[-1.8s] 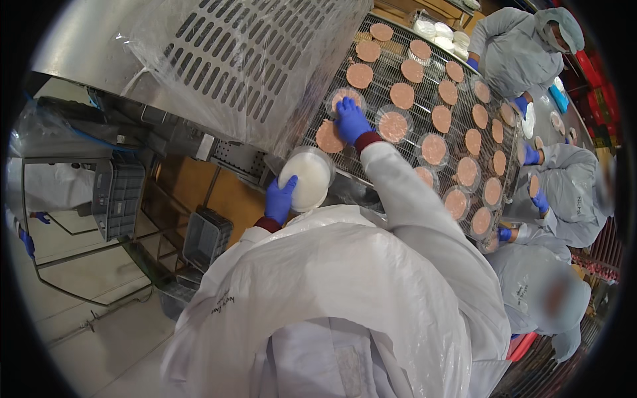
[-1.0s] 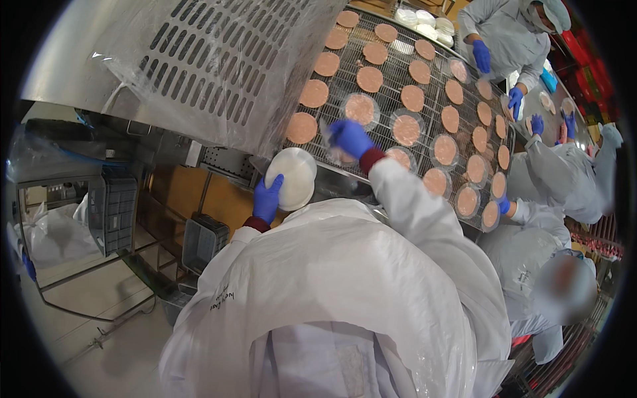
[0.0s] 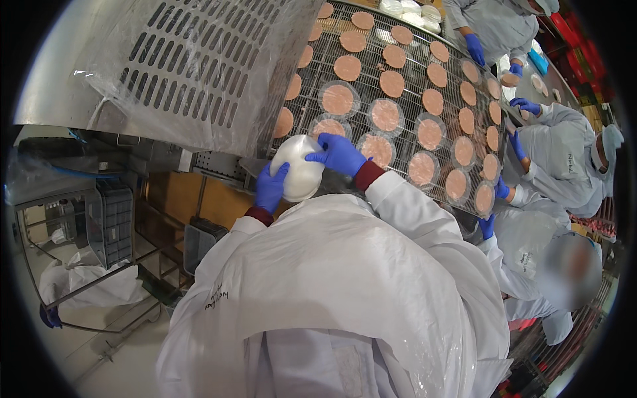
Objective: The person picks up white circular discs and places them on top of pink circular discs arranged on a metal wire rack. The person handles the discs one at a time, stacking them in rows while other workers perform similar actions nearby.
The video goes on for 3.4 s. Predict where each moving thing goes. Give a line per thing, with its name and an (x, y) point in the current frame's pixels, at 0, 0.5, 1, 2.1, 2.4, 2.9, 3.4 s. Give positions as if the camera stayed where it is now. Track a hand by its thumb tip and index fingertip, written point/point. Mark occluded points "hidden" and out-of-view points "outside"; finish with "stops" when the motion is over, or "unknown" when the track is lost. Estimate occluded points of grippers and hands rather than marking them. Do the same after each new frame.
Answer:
stack of white discs: (297, 168) (294, 167) (294, 169) (325, 172) (345, 174) (330, 164) (310, 164)
translucent round sheet: (302, 156) (359, 64) (469, 106) stops
translucent round sheet: hidden hidden hidden (330, 161) (355, 162) (348, 150) (361, 101)
left hand: (288, 166)/(286, 162) (281, 168)/(279, 163) (283, 168)/(282, 164) (323, 166)/(326, 156) (330, 165)/(338, 166) (320, 163)/(321, 157) (301, 166)/(299, 161)
right hand: (317, 149)/(314, 141) (351, 68)/(352, 60) (338, 101)/(335, 73) (336, 172)/(348, 162) (357, 174)/(365, 168) (364, 150)/(366, 147) (357, 114)/(362, 103)

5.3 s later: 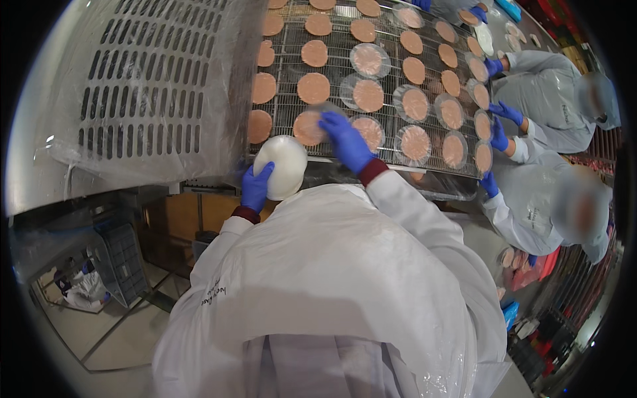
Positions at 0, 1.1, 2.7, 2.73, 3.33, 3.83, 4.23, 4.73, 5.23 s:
stack of white discs: (280, 167) (281, 165) (283, 176) (280, 176) (272, 178) (266, 177) (263, 180) (266, 159) (253, 174)
translucent round sheet: (321, 120) (409, 147) (409, 147) (409, 147) (409, 147) (409, 147) (409, 147) (409, 147) hidden
translucent round sheet: hidden (292, 108) (363, 139) stops
translucent round sheet: hidden hidden (272, 161) (268, 158) (271, 133) (290, 128) stops
translucent round sheet: hidden hidden hidden hidden hidden (258, 133) (255, 99) stops
translucent round sheet: hidden hidden hidden hidden hidden hidden (237, 124) (255, 123) (276, 124)
translucent round sheet: hidden hidden hidden hidden hidden hidden hidden (260, 125) (241, 116)
left hand: (272, 164)/(271, 160) (270, 166)/(269, 162) (271, 174)/(269, 172) (270, 174)/(268, 172) (262, 181)/(262, 179) (256, 176)/(256, 174) (253, 180)/(253, 179) (257, 161)/(257, 159) (244, 177)/(244, 176)
right hand: (332, 137)/(329, 125) (302, 122)/(298, 114) (296, 147)/(293, 144) (292, 144)/(288, 140) (287, 141)/(280, 133) (283, 114)/(278, 115) (265, 124)/(255, 117) (285, 116)/(286, 122) (267, 99)/(266, 97)

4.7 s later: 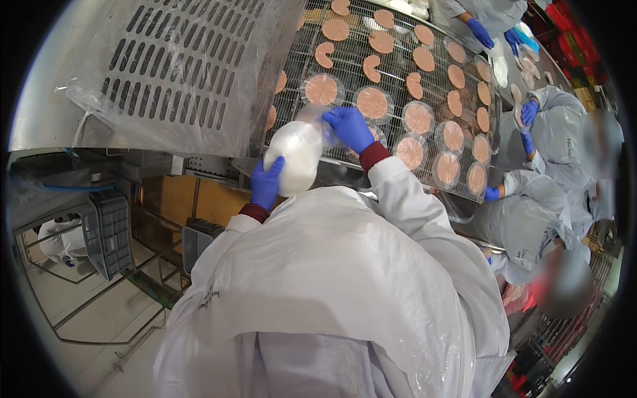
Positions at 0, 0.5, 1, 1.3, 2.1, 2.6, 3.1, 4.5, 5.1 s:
stack of white discs: (293, 159) (273, 173) (273, 166) (282, 157) (256, 164) (266, 150) (250, 150) (238, 142) (245, 133)
translucent round sheet: (303, 118) (334, 125) stops
translucent round sheet: (315, 124) (291, 107) (307, 88) stops
translucent round sheet: hidden hidden hidden hidden (280, 67) (285, 86) stops
translucent round sheet: hidden hidden hidden hidden hidden (262, 132) (251, 124) (271, 85) (271, 85)
translucent round sheet: hidden hidden hidden hidden hidden hidden hidden (240, 79) (253, 83)
left hand: (282, 160)/(281, 157) (263, 175)/(262, 173) (264, 167)/(262, 164) (274, 154)/(273, 152) (250, 163)/(249, 164) (259, 149)/(258, 147) (243, 146)/(243, 146) (232, 142)/(232, 144) (238, 131)/(238, 131)
right hand: (324, 117)/(323, 124) (305, 93)/(303, 92) (293, 142)/(288, 136) (318, 111)/(318, 115) (289, 78)/(286, 71) (280, 133)/(282, 129) (262, 114)/(260, 113) (252, 80)/(249, 74) (263, 105)/(264, 106)

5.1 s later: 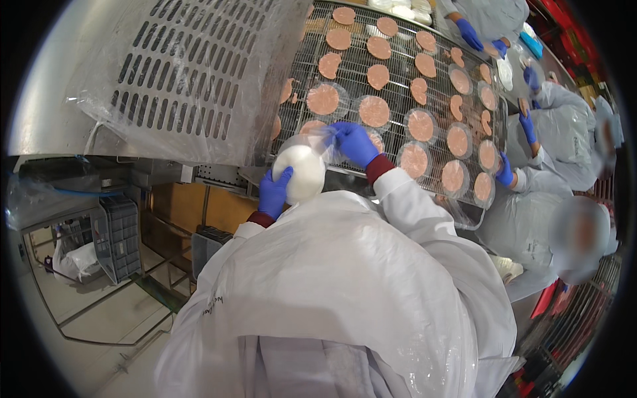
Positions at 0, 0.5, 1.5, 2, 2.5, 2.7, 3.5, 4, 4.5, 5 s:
stack of white discs: (299, 173) (276, 180) (280, 172) (263, 175) (272, 164) (264, 163) (247, 169) (252, 160) (243, 158) (243, 153)
translucent round sheet: (317, 142) (359, 138) stops
translucent round sheet: hidden hidden (270, 150) (268, 84) (271, 92) stops
translucent round sheet: hidden hidden hidden hidden (253, 139) (261, 123) (264, 116) stops
left hand: (289, 171)/(287, 168) (268, 180)/(267, 177) (270, 170)/(270, 168) (254, 171)/(254, 169) (263, 157)/(263, 156) (256, 160)/(255, 159) (239, 167)/(239, 167) (242, 158)/(244, 157) (235, 156)/(236, 155) (236, 150)/(237, 150)
right hand: (329, 132)/(327, 134) (319, 92)/(317, 88) (300, 145)/(299, 142) (282, 91)/(277, 82) (282, 141)/(284, 141) (288, 124)/(288, 126) (263, 112)/(260, 104) (277, 138)/(274, 136) (258, 102)/(252, 93) (261, 121)/(258, 112)

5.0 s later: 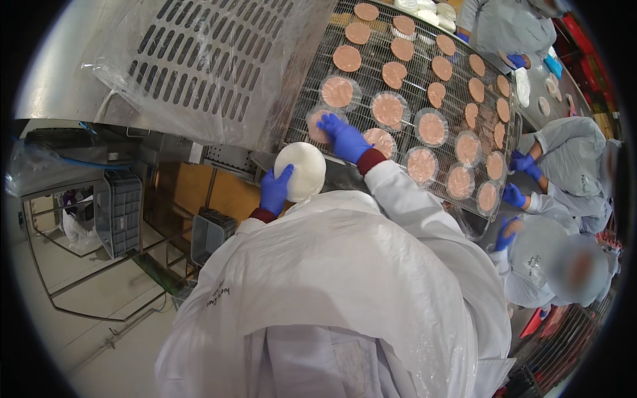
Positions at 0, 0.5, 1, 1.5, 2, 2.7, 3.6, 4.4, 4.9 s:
stack of white discs: (300, 171) (290, 164) (291, 157) (297, 151) (296, 150) (278, 157) (274, 156) (280, 152) (276, 148)
translucent round sheet: (325, 124) (345, 116) (345, 116) (345, 116) (345, 116) (345, 116) (345, 116) (345, 116) hidden
translucent round sheet: hidden (301, 111) (320, 36) (313, 51) stops
translucent round sheet: hidden hidden hidden (296, 120) (326, 119) hidden (360, 123) stops
translucent round sheet: hidden hidden hidden hidden hidden (295, 70) (310, 81) stops
translucent round sheet: hidden hidden hidden hidden hidden hidden (281, 76) (296, 79) (296, 79)
translucent round sheet: hidden hidden hidden hidden hidden hidden hidden (349, 132) (320, 116)
left hand: (291, 166)/(290, 164) (280, 162)/(278, 160) (279, 158)/(278, 157) (284, 151)/(284, 147) (285, 151)/(285, 145) (267, 157)/(267, 155) (265, 158)/(265, 156) (271, 150)/(271, 148) (267, 148)/(267, 147)
right hand: (329, 132)/(326, 119) (330, 113)/(326, 107) (326, 51)/(327, 39) (322, 120)/(320, 116) (332, 143)/(328, 128) (318, 85)/(317, 82) (303, 92)/(302, 88) (353, 154)/(351, 149) (340, 125)/(338, 120)

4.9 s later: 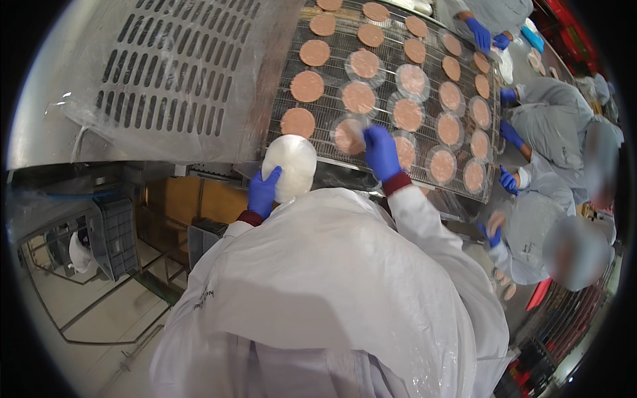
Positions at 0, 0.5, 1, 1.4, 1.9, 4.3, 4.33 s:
stack of white discs: (290, 168) (287, 167) (287, 158) (288, 148) (292, 141) (303, 130) (303, 130)
translucent round sheet: (355, 133) (327, 84) (346, 91) (346, 91) (346, 91) hidden hidden
translucent round sheet: hidden hidden hidden (376, 94) (335, 100) hidden hidden
left hand: (279, 169)/(278, 167) (277, 171)/(276, 168) (277, 159)/(275, 157) (280, 148)/(281, 145) (283, 141)/(282, 138) (291, 129)/(290, 128) (293, 128)/(292, 127)
right hand: (369, 137)/(367, 132) (329, 89)/(325, 80) (405, 93)/(402, 81) (385, 100)/(383, 96) (339, 101)/(337, 98) (354, 100)/(354, 92) (346, 100)/(344, 93)

